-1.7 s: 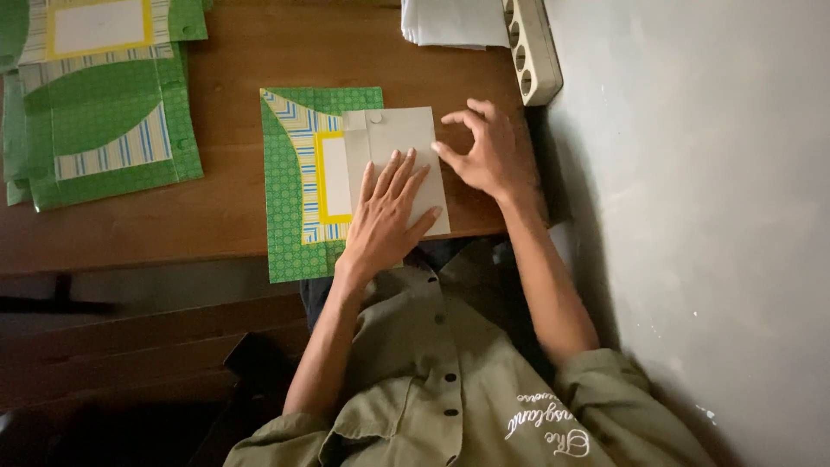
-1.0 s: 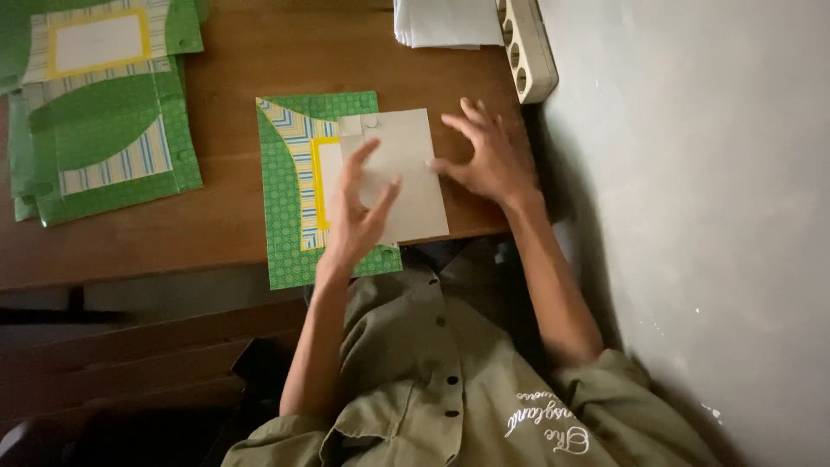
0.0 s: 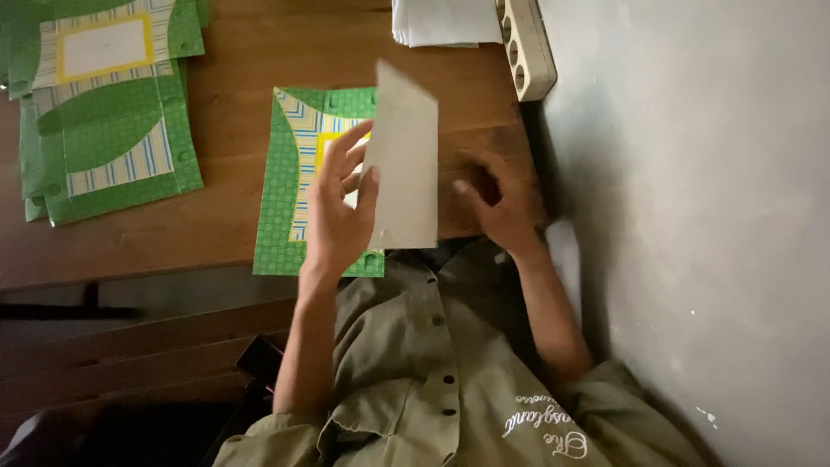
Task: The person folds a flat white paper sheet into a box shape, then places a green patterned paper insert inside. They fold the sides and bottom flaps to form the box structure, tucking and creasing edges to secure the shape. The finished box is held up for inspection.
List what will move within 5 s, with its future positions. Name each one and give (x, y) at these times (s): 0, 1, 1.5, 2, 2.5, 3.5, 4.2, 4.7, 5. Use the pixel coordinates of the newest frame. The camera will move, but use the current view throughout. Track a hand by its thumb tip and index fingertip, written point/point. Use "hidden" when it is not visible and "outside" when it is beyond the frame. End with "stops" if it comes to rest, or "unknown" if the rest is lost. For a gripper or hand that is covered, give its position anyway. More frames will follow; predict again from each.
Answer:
green and white cardboard box blank: (363, 179) (343, 149) (356, 171) (352, 169) (347, 166) (317, 163) (317, 157) (334, 161) (338, 160)
left hand: (376, 172)/(372, 118) (204, 172)/(163, 131) (429, 260)/(417, 190) (429, 264)/(414, 191) (417, 252)/(394, 158) (381, 176)/(397, 159) (388, 170)/(403, 156) (406, 181)/(425, 169) (403, 182)/(424, 172)
right hand: (453, 178)/(464, 148) (473, 152)/(491, 128) (476, 172)/(474, 161) (489, 222)/(480, 200) (415, 190)/(425, 183) (428, 236)/(421, 228) (430, 198)/(414, 197) (440, 186)/(431, 190) (441, 183)/(432, 189)

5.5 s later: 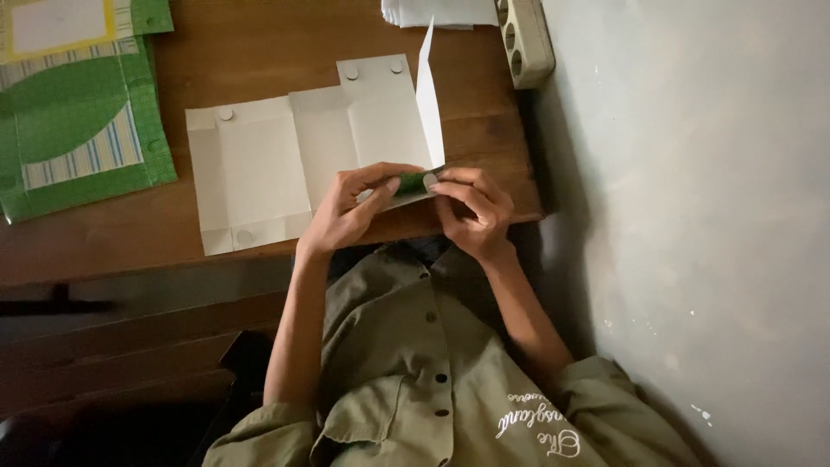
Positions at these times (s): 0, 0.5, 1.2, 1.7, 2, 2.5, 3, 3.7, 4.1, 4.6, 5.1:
left hand: (392, 179)/(419, 170) (395, 185)/(419, 175) (408, 192)/(429, 171) (400, 187)/(426, 178) (399, 185)/(426, 175) (400, 184)/(430, 174) (408, 190)/(430, 175) (410, 196)/(428, 172) (411, 187)/(426, 167) (416, 186)/(437, 175) (417, 175)/(431, 160)

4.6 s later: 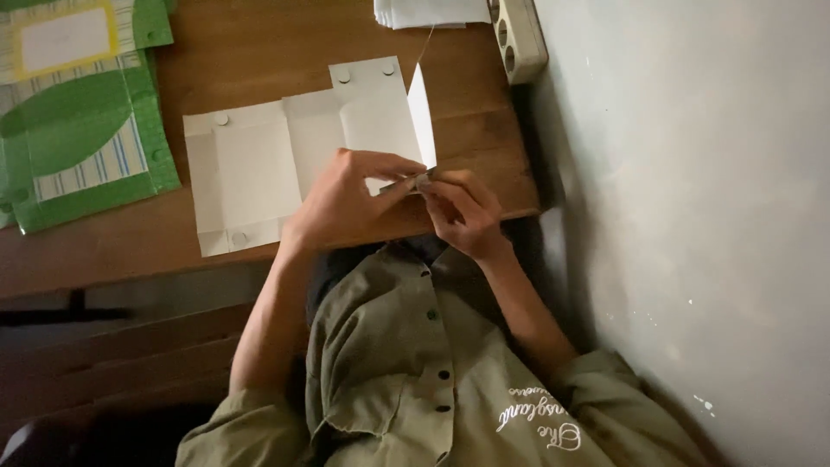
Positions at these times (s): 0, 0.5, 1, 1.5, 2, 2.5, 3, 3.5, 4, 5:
green and white cardboard box blank: (319, 152) (316, 150) (319, 156) (321, 160) (319, 160) (315, 164) (313, 166) (311, 168) (312, 165) (342, 152)
left hand: (408, 184)/(428, 172) (410, 173)/(422, 158) (405, 178)/(424, 161) (408, 181)/(428, 171) (411, 182)/(430, 173) (409, 182)/(420, 171) (423, 205)/(424, 181) (413, 199)/(419, 187) (422, 202)/(426, 185) (365, 251)/(365, 244)
right hand: (423, 184)/(422, 187) (422, 183)/(419, 187) (430, 181)/(423, 186) (429, 183)/(425, 191) (430, 181)/(429, 187) (433, 181)/(427, 187) (428, 182)/(425, 184) (431, 182)/(436, 180) (431, 151)/(448, 127) (445, 156)/(439, 142)

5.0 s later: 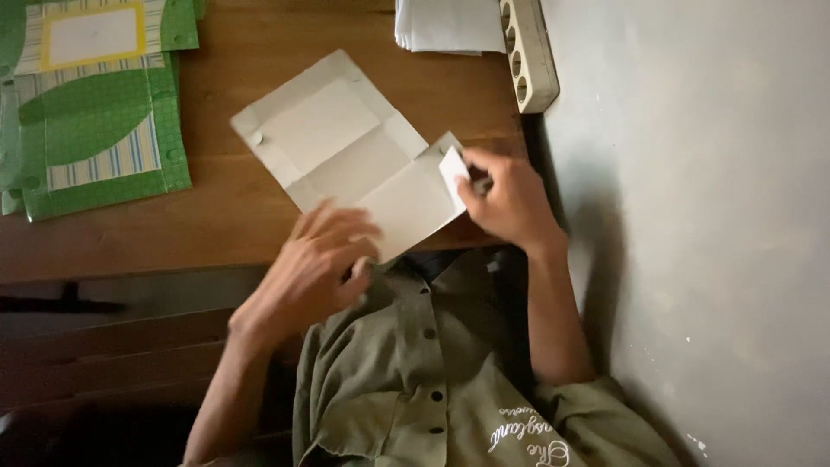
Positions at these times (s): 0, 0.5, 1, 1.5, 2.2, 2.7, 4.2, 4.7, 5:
green and white cardboard box blank: (357, 169) (342, 184) (366, 176) (376, 167) (377, 171) (378, 164) (373, 152) (383, 149) (385, 149)
left hand: (371, 267)/(372, 261) (290, 262)/(267, 201) (256, 162)/(276, 132) (318, 277)/(320, 228) (307, 229)/(312, 221) (301, 227)/(305, 219) (329, 231)/(335, 219) (344, 247)/(342, 224) (353, 250)/(347, 226)
right hand: (457, 181)/(452, 167) (439, 231)/(408, 211) (382, 292)/(377, 252) (370, 255)/(365, 244) (346, 237)/(342, 236) (339, 227)/(332, 228) (336, 224)/(334, 234) (351, 226)/(353, 232) (357, 228)/(352, 238)

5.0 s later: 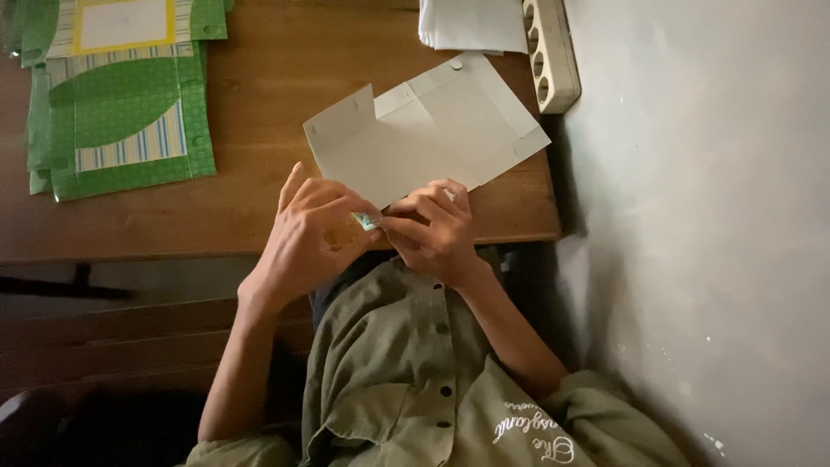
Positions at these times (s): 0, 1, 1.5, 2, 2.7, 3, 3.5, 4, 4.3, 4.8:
green and white cardboard box blank: (415, 137) (414, 133) (391, 138) (388, 80) (398, 25) outside outside (404, 0) outside outside
left hand: (378, 236)/(373, 213) (337, 212)/(348, 205) (341, 213)/(344, 210) (333, 134)/(334, 138) (367, 87)/(358, 73) (365, 44)/(359, 37) (368, 20)/(363, 20) (355, 16)/(349, 17) (376, 27)/(360, 24) (391, 40)/(391, 37)
right hand: (383, 215)/(379, 224) (367, 206)/(373, 203) (455, 118)/(490, 103) (489, 45)/(492, 30) (451, 7)/outside (411, 28)/(403, 21) (397, 25)/(394, 15) (437, 67)/(422, 43) (435, 42)/(444, 36) (403, 14)/(408, 19)

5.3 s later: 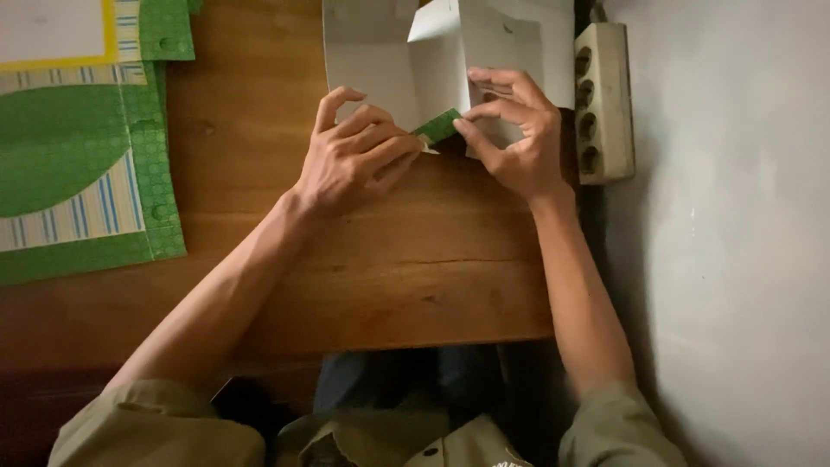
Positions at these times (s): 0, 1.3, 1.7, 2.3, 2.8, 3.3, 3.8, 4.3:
green and white cardboard box blank: (428, 75) (416, 85) (413, 85) (420, 86) (430, 85) (443, 95) (442, 127) (398, 170)
left hand: (418, 136)/(415, 145) (414, 123)/(419, 139) (411, 126)/(424, 140) (426, 140)/(421, 144) (413, 161)/(409, 147) (418, 163)/(418, 156) (407, 182)/(408, 168) (323, 88)/(330, 58)
right hand: (458, 121)/(460, 118) (441, 127)/(441, 128) (438, 129)/(440, 127) (437, 135)/(439, 133) (430, 153)/(442, 153) (430, 168)/(442, 162) (451, 130)/(447, 138) (438, 166)/(440, 174)

